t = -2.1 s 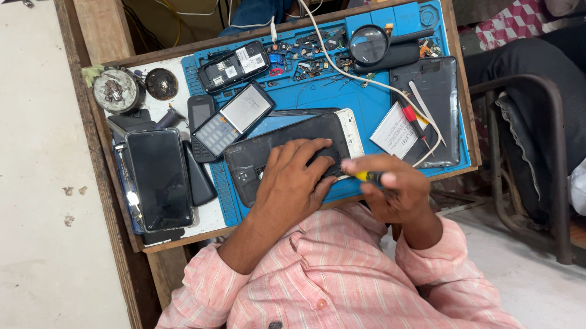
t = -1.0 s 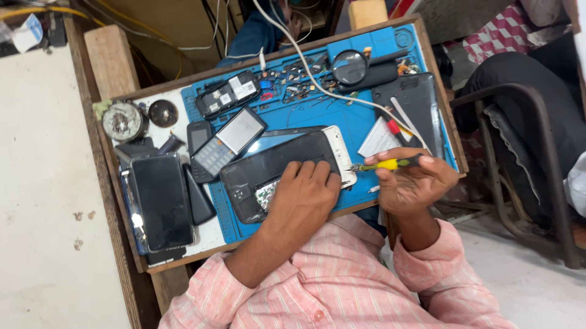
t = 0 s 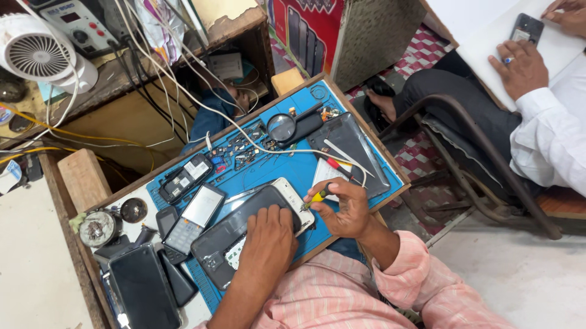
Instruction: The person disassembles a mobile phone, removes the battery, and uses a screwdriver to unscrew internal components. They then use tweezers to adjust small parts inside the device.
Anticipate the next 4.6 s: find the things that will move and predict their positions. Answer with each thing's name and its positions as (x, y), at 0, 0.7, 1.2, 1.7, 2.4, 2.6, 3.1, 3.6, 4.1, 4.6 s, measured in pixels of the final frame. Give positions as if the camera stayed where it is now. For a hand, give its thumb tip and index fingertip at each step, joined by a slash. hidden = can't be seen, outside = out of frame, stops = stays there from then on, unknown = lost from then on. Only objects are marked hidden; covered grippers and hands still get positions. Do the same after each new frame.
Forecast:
yellow and black screwdriver: (318, 196) (323, 194) (322, 193) (321, 194) (316, 198) (305, 202) (285, 196) (272, 201) (275, 191) (273, 201)
opened black smartphone: (245, 236) (250, 227) (249, 224) (249, 227) (245, 232) (245, 233) (239, 230) stops
left hand: (290, 236)/(285, 228) (286, 226)/(282, 223) (272, 222)/(274, 210) (282, 233)/(285, 219) (244, 215)/(242, 211) (237, 217)/(240, 205) (273, 251)/(255, 218) stops
right hand: (313, 206)/(333, 186) (319, 202)/(340, 181) (318, 204)/(338, 181) (318, 204)/(339, 181) (312, 206)/(332, 183) (302, 210)/(323, 191) (284, 202)/(296, 186) (275, 204)/(281, 190) (273, 194)/(281, 181) (275, 204)/(274, 191)

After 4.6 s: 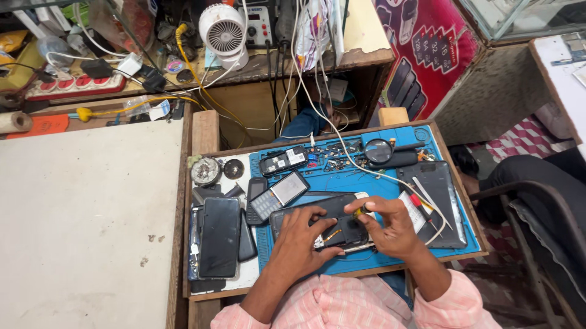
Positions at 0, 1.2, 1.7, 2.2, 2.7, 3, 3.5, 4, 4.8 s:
right hand: (361, 216)/(370, 201) (360, 209)/(380, 194) (352, 223)/(371, 203) (356, 210)/(374, 199) (359, 212)/(375, 200) (358, 208)/(375, 193) (356, 216)/(376, 204) (360, 219)/(382, 207) (360, 213)/(379, 200)

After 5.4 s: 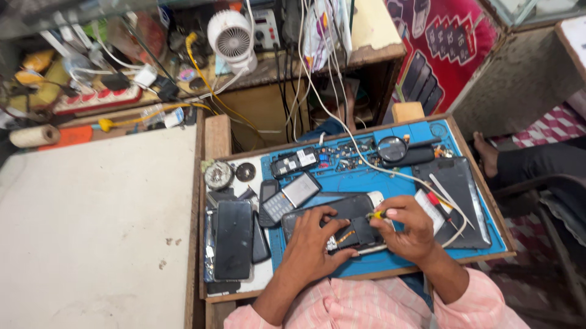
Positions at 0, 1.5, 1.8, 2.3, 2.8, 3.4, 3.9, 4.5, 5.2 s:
right hand: (371, 220)/(391, 209) (368, 222)/(392, 201) (367, 225)/(386, 205) (362, 228)/(382, 206) (372, 220)/(390, 208) stops

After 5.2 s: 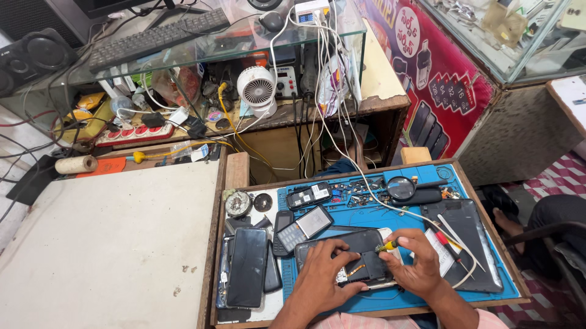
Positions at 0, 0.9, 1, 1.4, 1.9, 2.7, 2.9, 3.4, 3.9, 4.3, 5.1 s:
yellow and black screwdriver: (388, 246) (389, 243) (386, 244) (388, 247) (388, 248) (395, 245) (390, 247) (391, 247) (396, 248) (401, 243) (391, 245)
right hand: (383, 256)/(402, 239) (389, 250)/(402, 229) (381, 258)/(399, 239) (384, 253)/(403, 236) (387, 254)/(401, 239) (391, 249)/(411, 235) (393, 254)/(404, 239) (393, 254)/(408, 243) (393, 255)/(412, 241) (400, 251)/(422, 236) (391, 254)/(410, 237)

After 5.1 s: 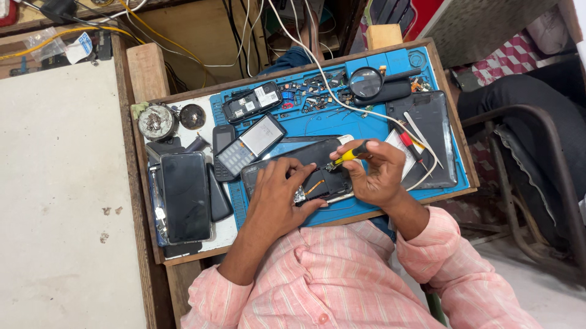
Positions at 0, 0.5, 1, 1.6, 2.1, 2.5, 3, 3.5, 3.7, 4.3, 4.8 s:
yellow and black screwdriver: (348, 156) (334, 157) (332, 159) (330, 154) (331, 153) (332, 158) (328, 157) (336, 154) (334, 154) (332, 156) (326, 160)
right hand: (347, 165)/(370, 145) (330, 162)/(349, 147) (332, 168)/(346, 150) (331, 160)/(340, 144) (327, 170)/(343, 145) (327, 166)/(345, 150) (329, 166)/(339, 150) (337, 158)/(349, 148) (327, 168)/(347, 146) (324, 175)/(345, 151) (329, 163)/(334, 150)

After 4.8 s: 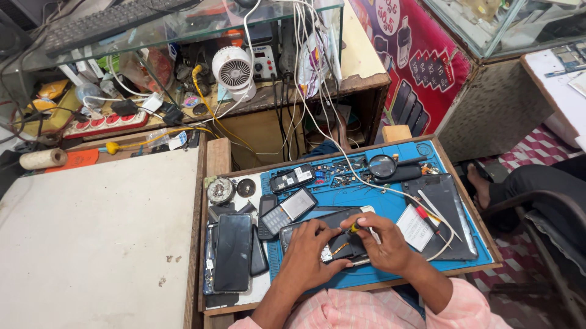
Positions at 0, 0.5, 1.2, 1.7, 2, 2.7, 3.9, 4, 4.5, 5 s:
yellow and black screwdriver: (354, 228) (360, 226) (382, 225) (392, 228) (406, 225) (389, 231) (370, 244) (374, 245) (371, 236) (383, 228)
opened black smartphone: (326, 239) (327, 241) (330, 246) (333, 247) (330, 250) (332, 251) (330, 259) (329, 260) (328, 254) (329, 248)
left hand: (349, 268)/(338, 231) (350, 269)/(340, 234) (354, 274)/(345, 236) (362, 265)/(354, 238) (353, 245)/(348, 242) (348, 254)/(343, 240) (356, 269)/(357, 255) (355, 272)/(356, 258) (351, 266)/(353, 250) (357, 254)/(358, 240)
right hand: (358, 232)/(361, 219) (358, 233)/(368, 218) (376, 234)/(401, 216) (384, 237)/(414, 215) (393, 231)/(430, 212) (380, 238)/(406, 221) (373, 252)/(376, 233) (368, 262)/(380, 241) (372, 248)/(386, 227) (380, 237)/(401, 219)

